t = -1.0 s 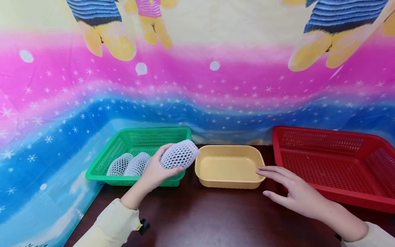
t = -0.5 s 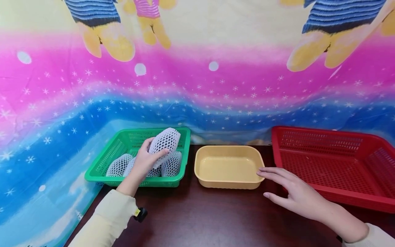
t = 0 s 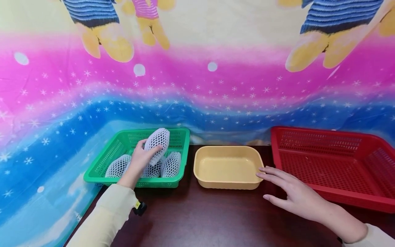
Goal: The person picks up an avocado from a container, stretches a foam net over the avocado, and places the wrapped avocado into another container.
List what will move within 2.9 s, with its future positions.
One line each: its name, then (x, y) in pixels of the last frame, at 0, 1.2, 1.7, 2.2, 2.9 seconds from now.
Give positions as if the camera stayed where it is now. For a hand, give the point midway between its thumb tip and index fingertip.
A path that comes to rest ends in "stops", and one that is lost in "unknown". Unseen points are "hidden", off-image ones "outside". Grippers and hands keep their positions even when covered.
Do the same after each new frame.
avocado wrapped in white foam net: (157, 144) (163, 145) (164, 148) (167, 150) (163, 150)
left hand: (156, 142) (163, 142) (165, 146) (166, 147) unknown

